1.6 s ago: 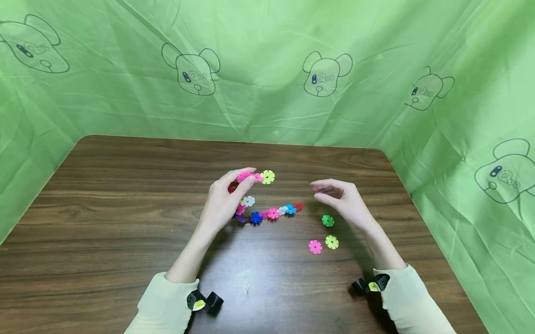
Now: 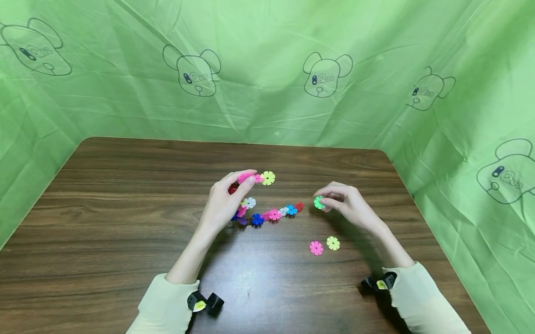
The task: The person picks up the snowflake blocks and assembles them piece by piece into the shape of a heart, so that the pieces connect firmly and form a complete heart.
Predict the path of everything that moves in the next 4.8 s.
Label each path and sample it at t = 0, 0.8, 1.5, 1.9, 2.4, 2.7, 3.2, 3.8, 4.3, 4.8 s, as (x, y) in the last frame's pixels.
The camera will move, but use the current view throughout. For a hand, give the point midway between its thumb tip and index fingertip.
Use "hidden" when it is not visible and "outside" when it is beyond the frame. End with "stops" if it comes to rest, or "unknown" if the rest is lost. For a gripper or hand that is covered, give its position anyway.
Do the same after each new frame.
green snowflake block: (319, 202) (289, 182) (282, 182) (281, 182) (279, 180) (275, 176) stops
right hand: (317, 200) (287, 183) (279, 182) (276, 182) (275, 178) (287, 186) (307, 212) (312, 235) (312, 250) (315, 244)

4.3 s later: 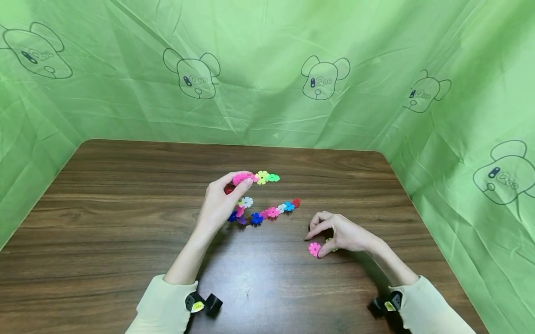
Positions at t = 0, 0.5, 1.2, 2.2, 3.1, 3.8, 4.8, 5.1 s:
pink snowflake block: (314, 250) (315, 242) (295, 188) (289, 181) (288, 180) (285, 175) stops
right hand: (311, 251) (313, 245) (293, 186) (289, 179) (287, 180) (294, 175) (324, 228) (327, 240)

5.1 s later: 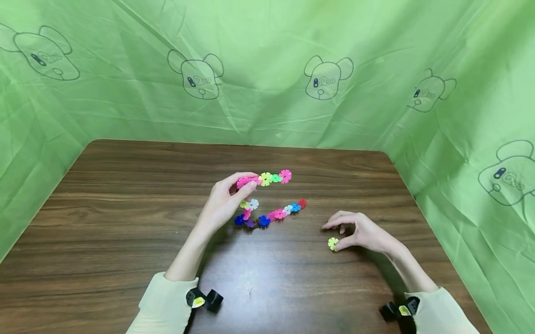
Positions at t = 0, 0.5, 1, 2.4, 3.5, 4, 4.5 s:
yellow snowflake block: (334, 244) (332, 243) (332, 237) (302, 174) (298, 179) stops
right hand: (329, 240) (330, 246) (331, 236) (298, 172) (294, 178) (294, 176) (290, 179)

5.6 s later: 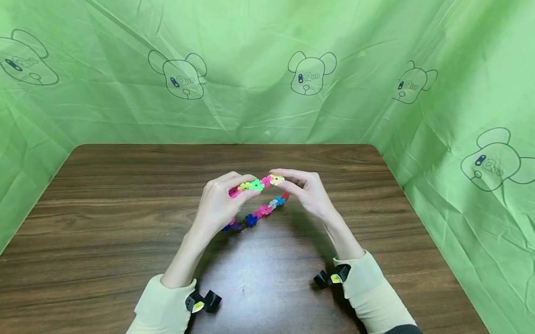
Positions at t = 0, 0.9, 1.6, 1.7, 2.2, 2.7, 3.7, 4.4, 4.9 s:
multicolored snowflake block assembly: (251, 219) (237, 209) (235, 209) (235, 209) (234, 210) (241, 209) (257, 212) (256, 216) (258, 211)
green snowflake block: (257, 185) (253, 181) (253, 182) (253, 182) (250, 180) (241, 176) (247, 184) hidden hidden
pink snowflake block: (267, 181) (263, 178) (262, 178) (262, 178) (259, 176) (249, 170) (254, 178) (252, 183) (250, 183)
yellow snowflake block: (277, 179) (273, 176) (273, 175) (273, 175) (270, 173) (259, 164) (260, 169) (259, 176) (259, 178)
left hand: (257, 187) (252, 183) (250, 183) (250, 183) (248, 182) (240, 178) (248, 176) (255, 177) (257, 182)
right hand: (273, 178) (277, 186) (272, 202) (272, 202) (274, 193) (280, 176) (283, 167) (275, 172) (273, 173)

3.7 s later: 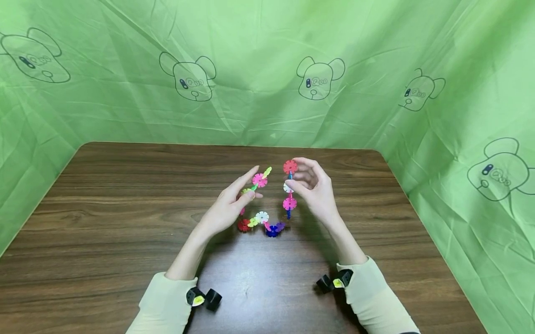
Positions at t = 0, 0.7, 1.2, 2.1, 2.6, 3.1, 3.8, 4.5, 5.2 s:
multicolored snowflake block assembly: (262, 215) (261, 220) (264, 214) (266, 205) stops
yellow snowflake block: (267, 173) (265, 180) (266, 182) (265, 183) stops
left hand: (255, 179) (261, 181) (264, 185) stops
right hand: (290, 171) (282, 176) (280, 177) (277, 180) (277, 181) (276, 182) (280, 180) stops

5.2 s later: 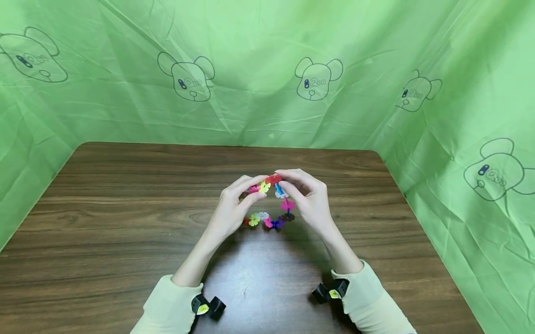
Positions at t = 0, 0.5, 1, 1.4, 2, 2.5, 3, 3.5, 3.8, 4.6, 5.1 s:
multicolored snowflake block assembly: (266, 203) (258, 195) (258, 196) (260, 191) (260, 179) (259, 184) (259, 180) (260, 180) (260, 180) (258, 182) (259, 189)
green snowflake block: hidden hidden hidden hidden (246, 178) (242, 181) (243, 185) (244, 186) (243, 186) (242, 190) (243, 195)
pink snowflake block: (254, 189) (242, 182) (242, 182) (248, 176) (245, 183) (243, 188) (248, 193) (248, 195) (248, 195) (246, 200) (248, 204)
yellow snowflake block: (264, 186) (252, 177) (252, 178) (255, 173) (257, 179) (252, 191) (255, 201) (255, 205) (254, 206) (251, 210) (253, 213)
left hand: (265, 185) (252, 176) (252, 174) (246, 170) (229, 170) (235, 173) (231, 168) (231, 166) (230, 165) (233, 168) (233, 173)
right hand: (277, 179) (274, 183) (271, 189) (274, 186) (278, 181) (274, 190) (275, 186) (277, 184) (281, 176) (284, 171) (279, 179)

